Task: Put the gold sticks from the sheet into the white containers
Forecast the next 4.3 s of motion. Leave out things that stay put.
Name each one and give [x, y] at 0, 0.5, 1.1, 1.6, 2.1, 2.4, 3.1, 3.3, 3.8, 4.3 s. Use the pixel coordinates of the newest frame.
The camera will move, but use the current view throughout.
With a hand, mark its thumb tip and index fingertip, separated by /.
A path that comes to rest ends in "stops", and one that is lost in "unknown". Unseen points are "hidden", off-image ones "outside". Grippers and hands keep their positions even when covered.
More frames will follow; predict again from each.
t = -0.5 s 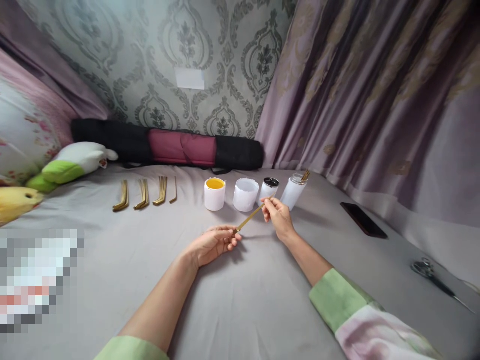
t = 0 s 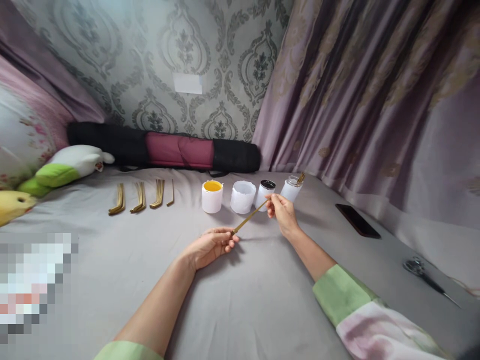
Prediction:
thin gold stick: [251, 216] [253, 214] [253, 214] [301, 173] [323, 158] [322, 159] [307, 166] [303, 168] [300, 173] [298, 175]
right hand: [272, 194]/[266, 198] [275, 193]/[270, 198] [278, 194]/[275, 198] [331, 156]/[327, 160] [356, 139]/[349, 142] [354, 137]/[344, 140] unknown

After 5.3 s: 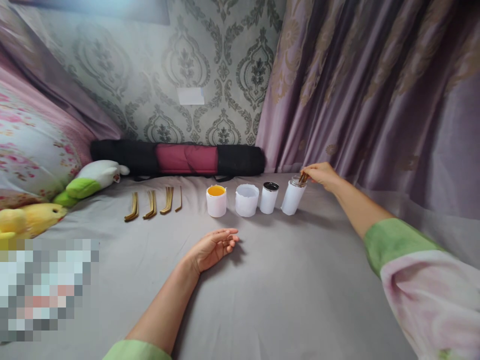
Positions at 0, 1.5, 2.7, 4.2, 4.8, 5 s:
left hand: [232, 234]/[236, 231] [229, 233]/[233, 231] [227, 232]/[231, 228] [178, 207]/[179, 204] stops

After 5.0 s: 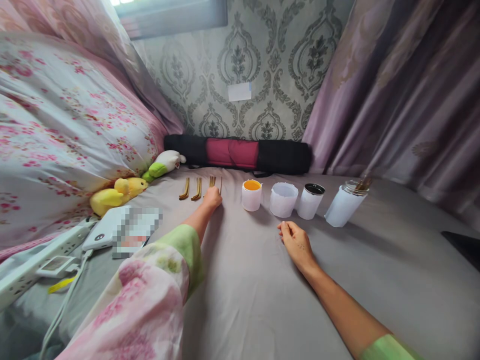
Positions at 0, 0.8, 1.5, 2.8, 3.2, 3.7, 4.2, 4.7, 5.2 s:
thin gold stick: [221, 187] [223, 188] [227, 192] [235, 197] [235, 189] [247, 186] [264, 186] [284, 196] [293, 215]
left hand: [218, 199]/[220, 196] [225, 192]/[225, 192] [232, 201]/[232, 199] [245, 210]/[247, 209] [248, 211]/[250, 207] [252, 217]/[257, 212] [256, 221]/[262, 216] [259, 225]/[265, 220] [261, 232]/[268, 224]
right hand: [283, 223]/[278, 229] [283, 223]/[278, 229] [283, 223]/[278, 229] [282, 223]/[278, 229] [282, 223]/[279, 230] [282, 224]/[278, 229] [282, 224]/[278, 227] [286, 223]/[280, 222] [284, 226]/[281, 218]

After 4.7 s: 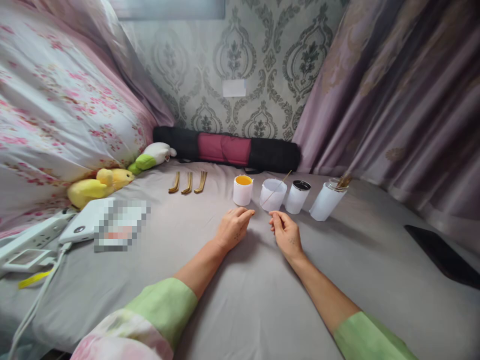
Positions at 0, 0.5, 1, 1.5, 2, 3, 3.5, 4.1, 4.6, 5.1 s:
thin gold stick: [275, 190] [282, 208] [280, 213] [284, 213] stops
left hand: [249, 217]/[256, 212] [251, 223]/[258, 217] [252, 225]/[257, 219] [254, 222]/[260, 222] stops
right hand: [275, 215]/[270, 214] [273, 217]/[271, 211] [276, 214]/[271, 215] [277, 214]/[271, 215] [280, 213]/[275, 214] [281, 213]/[275, 214] [280, 213]/[274, 215] [295, 207]/[288, 208] [313, 202]/[304, 202] [316, 202]/[307, 202]

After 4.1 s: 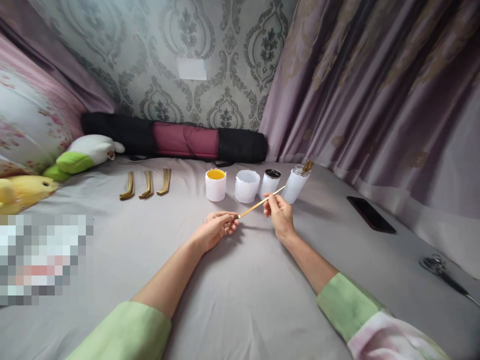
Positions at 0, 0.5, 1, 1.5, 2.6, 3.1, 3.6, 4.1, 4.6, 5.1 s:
thin gold stick: [261, 202] [261, 203] [261, 203] [270, 203] [340, 167] [351, 151] [349, 145] [350, 139] [341, 131] [336, 136]
left hand: [236, 218]/[239, 215] [235, 218]/[239, 215] [234, 217]/[238, 215] [232, 215]/[237, 213] [229, 213]/[233, 211] [228, 213]/[232, 210] [228, 212]/[233, 210] [226, 211]/[230, 209] stops
right hand: [271, 195]/[264, 197] [286, 188]/[278, 189] [288, 188]/[281, 189] [303, 184]/[295, 188] [390, 149]/[382, 151] [408, 127]/[399, 130] [407, 119]/[394, 122] [408, 110]/[396, 113] [390, 98]/[381, 102] [379, 101]/[367, 108]

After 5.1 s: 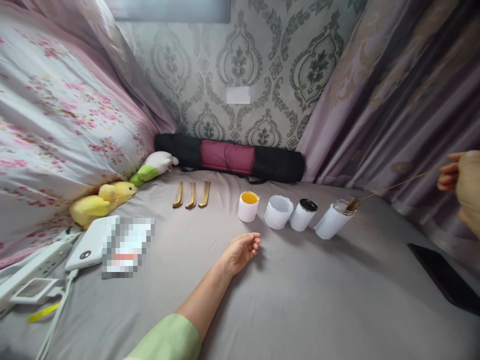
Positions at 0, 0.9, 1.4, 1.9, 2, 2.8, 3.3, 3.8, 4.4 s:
thin gold stick: [395, 186] [371, 196] [357, 202] [351, 205] [350, 207] hidden hidden hidden hidden
left hand: [256, 237]/[259, 235] [260, 246]/[263, 245] stops
right hand: [468, 157]/[447, 162] [409, 177]/[399, 177] [382, 186]/[375, 185] [363, 199]/[360, 199] [357, 205]/[355, 203] [367, 203]/[364, 197] [368, 204]/[361, 204] [321, 218]/[315, 224] [274, 230]/[269, 237]

